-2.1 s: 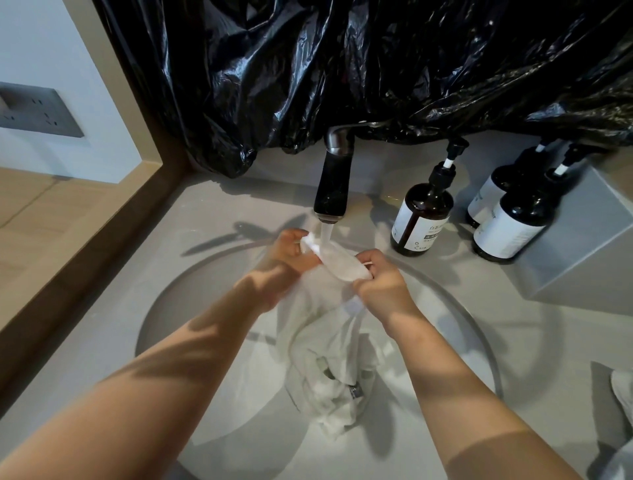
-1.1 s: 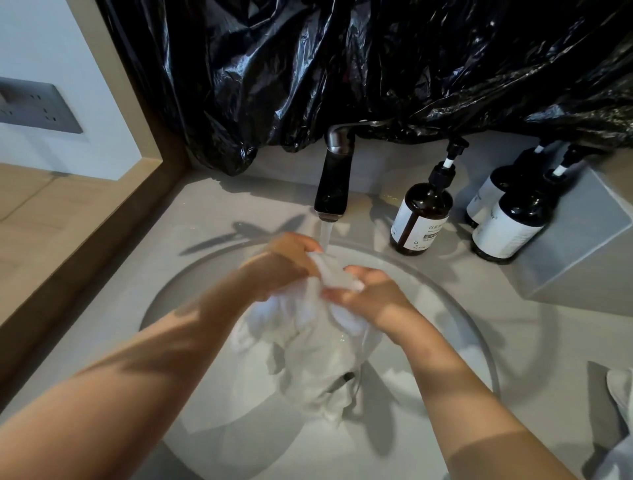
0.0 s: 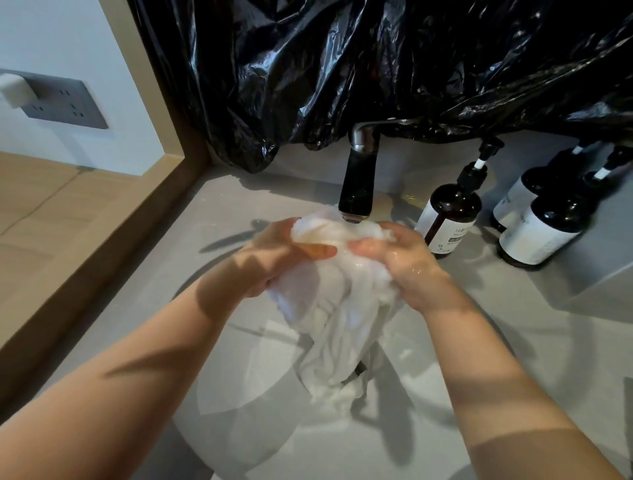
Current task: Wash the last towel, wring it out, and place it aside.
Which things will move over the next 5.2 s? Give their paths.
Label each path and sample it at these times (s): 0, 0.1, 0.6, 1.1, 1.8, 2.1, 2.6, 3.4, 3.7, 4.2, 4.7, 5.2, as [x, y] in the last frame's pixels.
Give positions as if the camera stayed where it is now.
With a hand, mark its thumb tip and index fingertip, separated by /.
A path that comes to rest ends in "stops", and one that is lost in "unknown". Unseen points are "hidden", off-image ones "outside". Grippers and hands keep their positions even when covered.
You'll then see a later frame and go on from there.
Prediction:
wet white towel: [336, 302] [336, 313] [332, 335] [364, 267] [333, 361] [332, 358] [323, 350] [325, 350] [325, 358] [323, 352] [323, 352] [328, 349]
left hand: [338, 247]/[332, 228] [333, 283]/[329, 261] [307, 297]/[307, 292] [323, 193]/[315, 169] [294, 324]/[289, 311] [318, 318]/[310, 292] [320, 342]/[311, 315] [312, 285]/[305, 300] [301, 314]/[290, 301] [298, 290]/[289, 298] [302, 284]/[311, 301] [312, 292]/[322, 296]
right hand: [343, 240]/[351, 237] [344, 264]/[354, 255] [384, 316]/[378, 304] [476, 222]/[474, 194] [387, 343]/[396, 337] [360, 322]/[368, 287] [327, 337]/[340, 303] [359, 291]/[362, 291] [350, 327]/[360, 302] [367, 295]/[373, 299] [355, 306]/[351, 309] [344, 310]/[338, 308]

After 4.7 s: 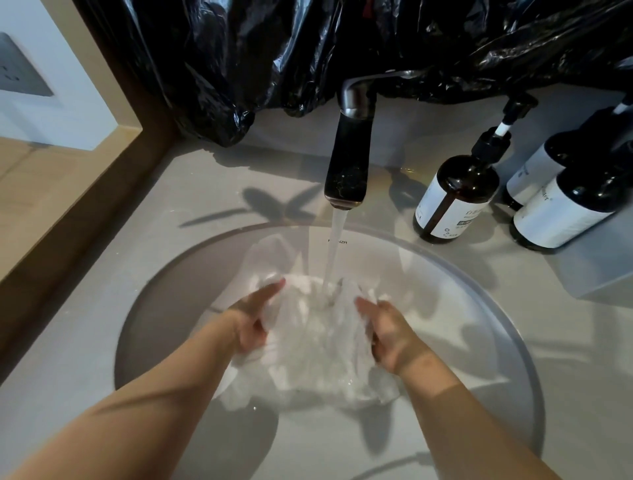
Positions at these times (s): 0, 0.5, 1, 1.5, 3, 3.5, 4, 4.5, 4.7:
wet white towel: [315, 346] [320, 343] [324, 339] [331, 338] [348, 322] [321, 355] [317, 358] [337, 355] [337, 349]
left hand: [290, 274]/[301, 291] [301, 282]/[313, 286] [320, 278]/[335, 282] [335, 299]/[328, 281] [297, 224]/[288, 193] [313, 330]/[315, 296] [318, 325]/[318, 299] [319, 310]/[321, 285] [317, 311]/[318, 286]
right hand: [349, 295]/[345, 298] [337, 301]/[330, 298] [346, 310]/[345, 281] [333, 291]/[352, 272] [374, 218]/[402, 200] [333, 330]/[337, 296] [328, 335]/[333, 305] [396, 113]/[393, 170] [408, 57]/[417, 108]

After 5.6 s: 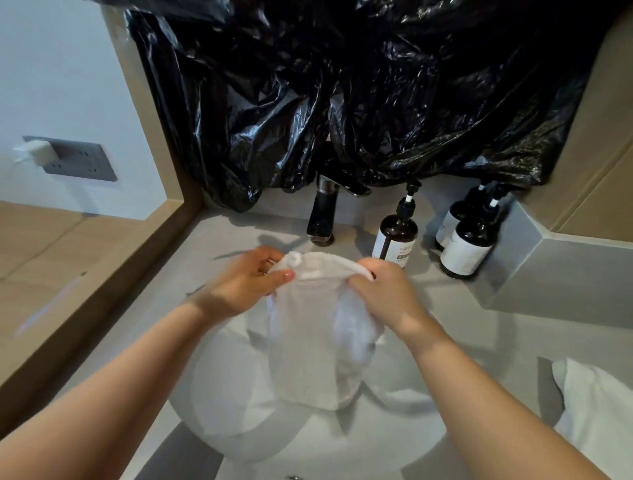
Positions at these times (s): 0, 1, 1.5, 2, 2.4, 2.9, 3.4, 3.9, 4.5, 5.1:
wet white towel: [319, 329] [286, 301] [273, 323] [322, 307] [297, 288] [278, 337] [315, 308] [320, 292] [285, 268] [282, 288]
left hand: [296, 267]/[293, 261] [294, 301]/[316, 293] [271, 319]/[313, 323] [316, 309]/[309, 275] [309, 297]/[306, 284] [291, 319]/[306, 352] [302, 335]/[308, 304] [312, 293]/[313, 264] [273, 242]/[282, 246] [279, 269]/[282, 264]
right hand: [351, 278]/[356, 289] [355, 220]/[340, 215] [313, 311]/[319, 269] [327, 327]/[321, 310] [339, 264]/[335, 266] [326, 317]/[312, 274] [337, 318]/[332, 289] [325, 304]/[341, 279] [328, 283]/[338, 278] [275, 331]/[314, 255]

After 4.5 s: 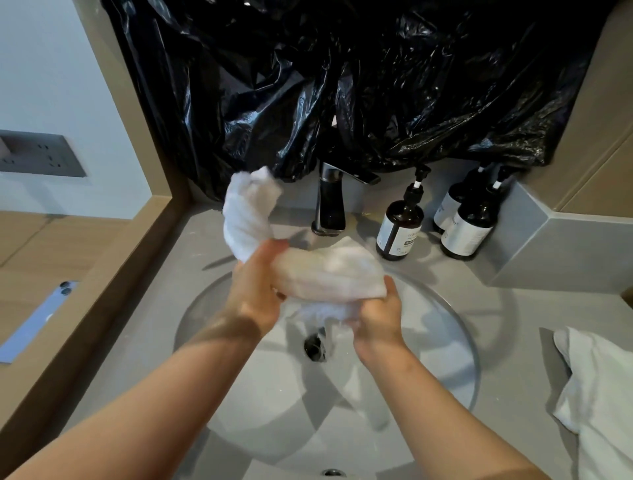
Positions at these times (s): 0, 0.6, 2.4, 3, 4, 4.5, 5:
wet white towel: [302, 265] [306, 287] [306, 269] [336, 277] [327, 230] [353, 222] [380, 236]
left hand: [291, 240]/[298, 243] [295, 267]/[301, 262] [304, 242]/[324, 250] [332, 293]/[327, 267] [327, 186]/[324, 212] [328, 141]/[324, 120] [268, 128]/[278, 151]
right hand: [346, 277]/[356, 272] [310, 334]/[340, 252] [328, 272]/[348, 254] [317, 317]/[309, 328] [387, 173]/[368, 180] [429, 139]/[408, 147] [527, 114]/[572, 132]

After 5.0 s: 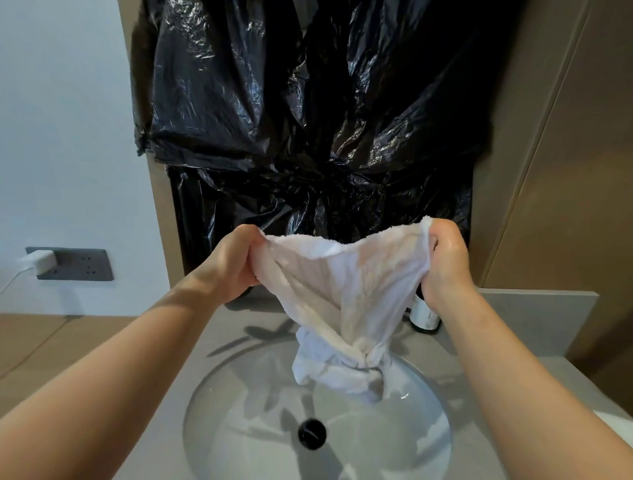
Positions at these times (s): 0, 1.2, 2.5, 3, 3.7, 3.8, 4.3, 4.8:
wet white towel: [344, 307] [317, 360] [318, 344] [328, 330] [309, 348] [317, 347] [328, 335] [348, 347]
left hand: [272, 244]/[279, 258] [262, 249]/[255, 254] [326, 278]/[334, 256] [306, 243]/[321, 257] [327, 252]/[341, 265] [330, 287]/[328, 268] [310, 279]/[275, 244] [304, 311]/[306, 286]
right hand: [415, 233]/[436, 242] [398, 302]/[403, 284] [361, 276]/[362, 240] [339, 255]/[342, 244] [352, 305]/[338, 309] [347, 315]/[343, 312] [357, 270]/[367, 258] [396, 312]/[398, 308]

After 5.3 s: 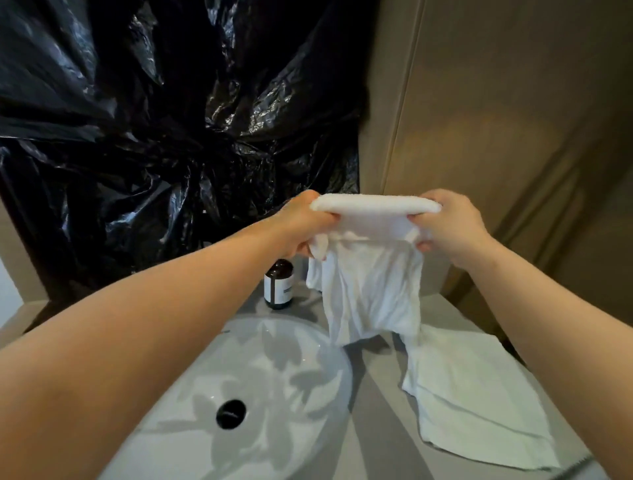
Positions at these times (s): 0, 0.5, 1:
wet white towel: [371, 262] [428, 349] [422, 361]
left hand: [334, 222]/[334, 223] [383, 372]/[390, 355] [403, 331]/[392, 329]
right hand: [411, 212]/[409, 204] [461, 380]/[456, 365] [443, 325]/[446, 316]

